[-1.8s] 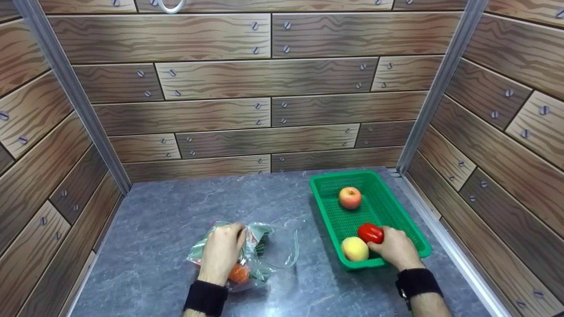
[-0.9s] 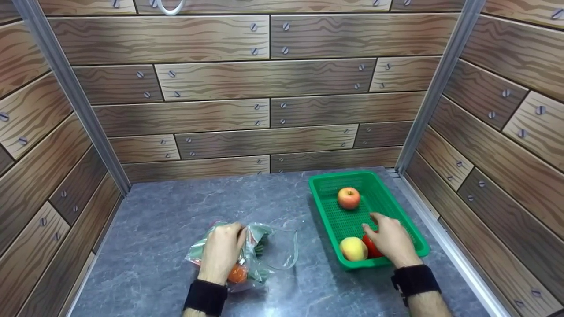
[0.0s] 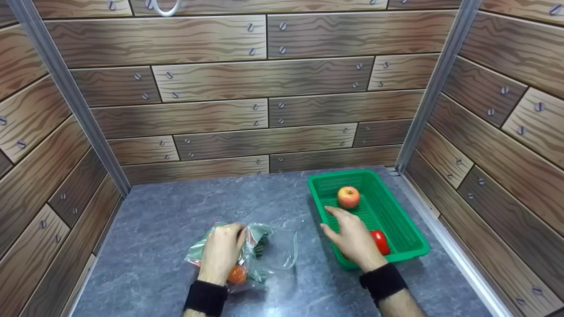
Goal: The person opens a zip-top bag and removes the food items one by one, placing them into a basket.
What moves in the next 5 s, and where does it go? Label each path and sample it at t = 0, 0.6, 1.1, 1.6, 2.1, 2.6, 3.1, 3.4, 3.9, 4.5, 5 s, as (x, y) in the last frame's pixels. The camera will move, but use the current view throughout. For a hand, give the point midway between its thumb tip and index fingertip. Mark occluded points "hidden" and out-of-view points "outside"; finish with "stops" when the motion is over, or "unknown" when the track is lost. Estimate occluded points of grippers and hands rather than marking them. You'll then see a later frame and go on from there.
orange carrot with green top: (236, 275) (236, 275) (236, 275) (236, 275) (236, 275) (236, 275) (236, 275) (232, 287) (236, 286) (255, 269) (257, 269)
left hand: (255, 233) (255, 233) (254, 234) (251, 239) (251, 249) (252, 255) stops
right hand: (330, 219) (310, 227) (295, 236) (283, 247) (276, 261) (269, 277) (269, 285) (269, 288) (273, 282) (287, 267) (293, 270)

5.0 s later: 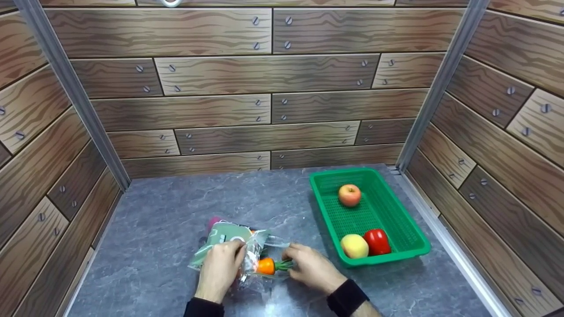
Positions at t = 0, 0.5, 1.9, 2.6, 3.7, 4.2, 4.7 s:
orange carrot with green top: (264, 266) (264, 269) (273, 262) (283, 256) (303, 235) (316, 226) (336, 215)
right hand: (294, 267) (284, 271) (298, 262) (310, 255) (330, 238) (343, 230) (360, 222)

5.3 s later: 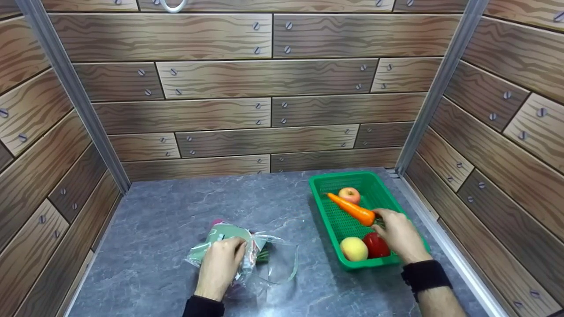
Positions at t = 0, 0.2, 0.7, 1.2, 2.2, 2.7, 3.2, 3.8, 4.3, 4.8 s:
orange carrot with green top: (355, 210) (361, 209) (372, 212) (379, 218) (375, 221) (379, 223) stops
right hand: (376, 222) (382, 221) (391, 227) (397, 235) (389, 227) (369, 216) (346, 217) (324, 225) (309, 236) (298, 247)

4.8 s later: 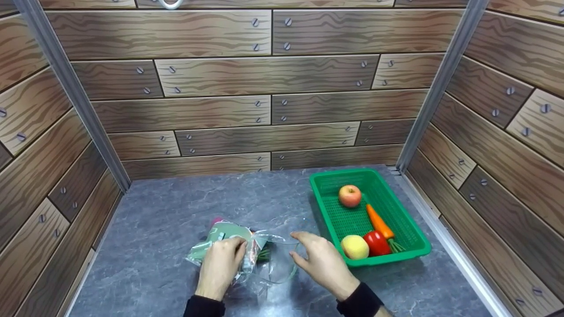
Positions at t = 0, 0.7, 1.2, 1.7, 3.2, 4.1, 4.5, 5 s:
orange carrot with green top: hidden hidden hidden hidden (258, 267) (266, 265) (272, 262) (283, 256)
right hand: (299, 246) (288, 257) (281, 261) (276, 260) (279, 270) (292, 263) (301, 257) (315, 250)

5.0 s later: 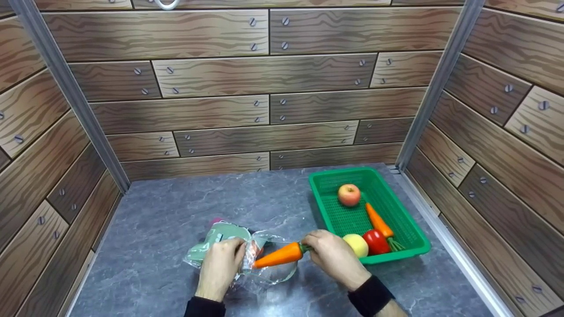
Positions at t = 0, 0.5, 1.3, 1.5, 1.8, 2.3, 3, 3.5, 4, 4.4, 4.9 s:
orange carrot with green top: (282, 255) (291, 249) (302, 232) (306, 225) (312, 212) (322, 201) (331, 195) (334, 196) (337, 203) (339, 208) (339, 215)
right hand: (314, 249) (325, 242) (337, 229) (340, 226) (348, 217) (355, 211) (359, 210) (359, 214) (360, 219) (361, 222) (360, 224)

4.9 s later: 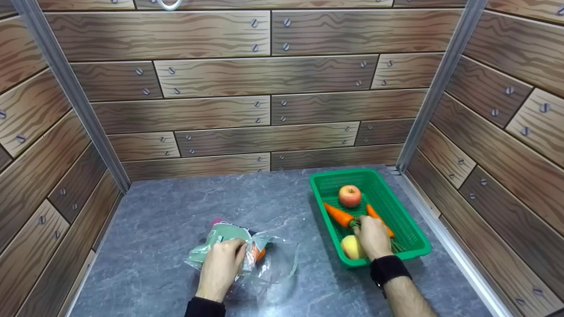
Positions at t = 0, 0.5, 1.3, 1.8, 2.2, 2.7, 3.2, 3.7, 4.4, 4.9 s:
right hand: (361, 225) (358, 225) (345, 217) (328, 223) (316, 231) (301, 242) (290, 253) (281, 262) (274, 263) (272, 259)

